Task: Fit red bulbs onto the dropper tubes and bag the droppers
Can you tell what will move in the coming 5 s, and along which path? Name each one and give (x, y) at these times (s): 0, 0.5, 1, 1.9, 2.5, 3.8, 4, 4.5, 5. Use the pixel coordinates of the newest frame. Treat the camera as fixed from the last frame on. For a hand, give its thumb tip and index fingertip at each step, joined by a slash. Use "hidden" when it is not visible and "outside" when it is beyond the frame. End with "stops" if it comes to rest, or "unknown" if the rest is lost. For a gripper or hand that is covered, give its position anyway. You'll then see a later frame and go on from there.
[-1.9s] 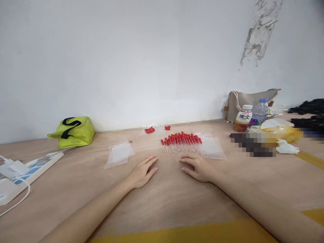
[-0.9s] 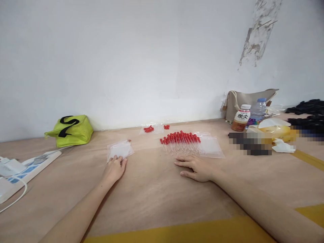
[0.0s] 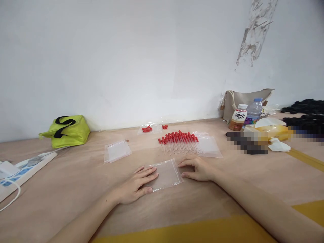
clear zip bag: (137, 164) (164, 174) (164, 174) (164, 172) (168, 173) stops
dropper with red bulb: hidden hidden hidden (182, 139) (192, 156) (170, 175) stops
dropper with red bulb: hidden hidden hidden hidden hidden hidden hidden (185, 138) (196, 153)
right hand: (184, 176)/(178, 168) (184, 175)/(172, 176) (187, 193)/(176, 182) (179, 129)/(180, 131) (201, 143)/(201, 147) (188, 148)/(189, 149) (188, 134)/(187, 135) (182, 130)/(182, 132) (202, 142)/(204, 145)

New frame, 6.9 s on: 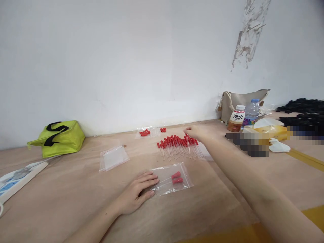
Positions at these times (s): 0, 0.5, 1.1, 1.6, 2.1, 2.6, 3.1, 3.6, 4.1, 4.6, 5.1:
dropper with red bulb: (188, 140) (195, 160) (185, 167) (172, 177) (170, 180) stops
dropper with red bulb: hidden hidden hidden hidden hidden hidden (188, 138) (194, 162) (177, 171) (171, 177) (168, 175)
right hand: (184, 131)/(185, 133) (204, 149)/(204, 151) (193, 154)/(195, 158) (180, 172)/(181, 169) (183, 166)/(183, 165) (178, 138)/(178, 138) (189, 127)/(189, 126) (201, 148)/(202, 149) (186, 162)/(187, 161) (179, 168)/(179, 168) (181, 170)/(179, 169)

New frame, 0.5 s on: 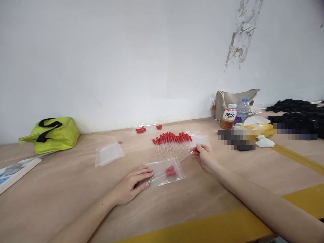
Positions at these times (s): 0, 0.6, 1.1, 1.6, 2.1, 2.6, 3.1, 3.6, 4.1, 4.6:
dropper with red bulb: (188, 155) (178, 161) (166, 170) (164, 173) stops
dropper with red bulb: hidden hidden hidden hidden hidden (182, 134) (187, 156) (170, 163) (165, 170) (161, 167)
right hand: (197, 144)/(197, 147) (187, 150)/(188, 153) (173, 166)/(175, 164) (177, 161)/(177, 160) (173, 135)/(173, 135) (184, 124)/(184, 123) (194, 144)/(195, 144) (179, 157)/(181, 156) (173, 163)/(173, 163) (175, 164)/(173, 163)

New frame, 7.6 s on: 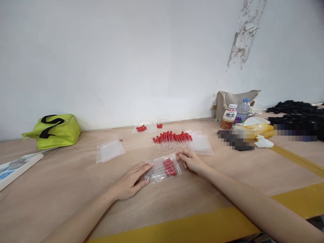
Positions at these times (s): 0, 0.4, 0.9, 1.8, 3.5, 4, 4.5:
clear zip bag: (164, 168) (160, 173) (152, 165) (137, 146) stops
clear zip bag: hidden (111, 151) (111, 151) (109, 151) (155, 177) (163, 171) (161, 172)
dropper with red bulb: (165, 175) (158, 179) hidden hidden hidden hidden hidden
dropper with red bulb: hidden hidden hidden hidden (191, 138) (189, 141) (184, 150)
left hand: (147, 181)/(154, 165) (140, 168)/(146, 159) (151, 178)/(158, 168) (114, 153)/(109, 154) (150, 192)/(158, 178) (152, 178)/(158, 172) (153, 182)/(159, 169)
right hand: (178, 155)/(176, 155) (173, 169)/(171, 164) (182, 157)/(181, 158) (203, 143)/(209, 139) (191, 137)/(192, 137) (187, 136)/(188, 138) (184, 145)/(188, 140)

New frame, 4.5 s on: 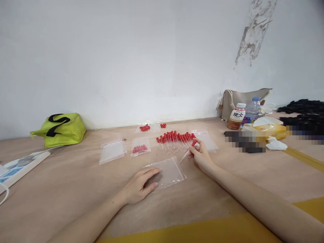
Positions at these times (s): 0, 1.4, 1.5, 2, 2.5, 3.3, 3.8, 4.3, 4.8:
clear zip bag: (166, 173) (166, 168) (167, 168) (170, 170) stops
dropper with red bulb: (189, 151) (169, 171) (168, 172) (171, 173) stops
dropper with red bulb: hidden hidden hidden hidden (197, 140) (193, 153) (180, 163) (171, 171) (170, 171)
left hand: (156, 183)/(163, 170) (155, 180)/(162, 172) (155, 180)/(161, 173) (154, 178)/(162, 174) (154, 178)/(162, 174) (154, 177)/(162, 174) (154, 177)/(160, 164) (155, 178)/(161, 166) (154, 178)/(162, 172)
right hand: (189, 146)/(193, 140) (179, 170)/(174, 171) (179, 169)/(177, 173) (196, 138)/(199, 137) (191, 136)/(196, 137) (193, 148)/(198, 143) (187, 159)/(187, 158) (180, 167)/(182, 171) (199, 138)/(202, 139)

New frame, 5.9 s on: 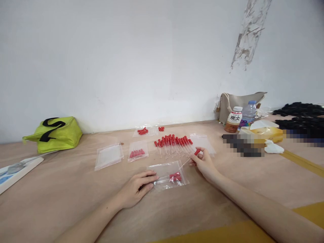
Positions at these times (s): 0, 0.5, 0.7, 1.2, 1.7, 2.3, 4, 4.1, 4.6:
dropper with red bulb: (190, 159) (173, 170) (167, 173) (163, 169) stops
dropper with red bulb: hidden hidden hidden hidden hidden (189, 157) (164, 170) stops
dropper with red bulb: hidden hidden hidden hidden hidden hidden (190, 145) (192, 144) (190, 156)
left hand: (152, 185)/(160, 178) (152, 186)/(158, 170) (152, 186)/(159, 171) (152, 185)/(160, 177) (152, 185)/(159, 175) stops
right hand: (190, 154)/(195, 150) (179, 172)/(178, 169) (177, 170)/(177, 168) (196, 148)/(196, 146) unknown

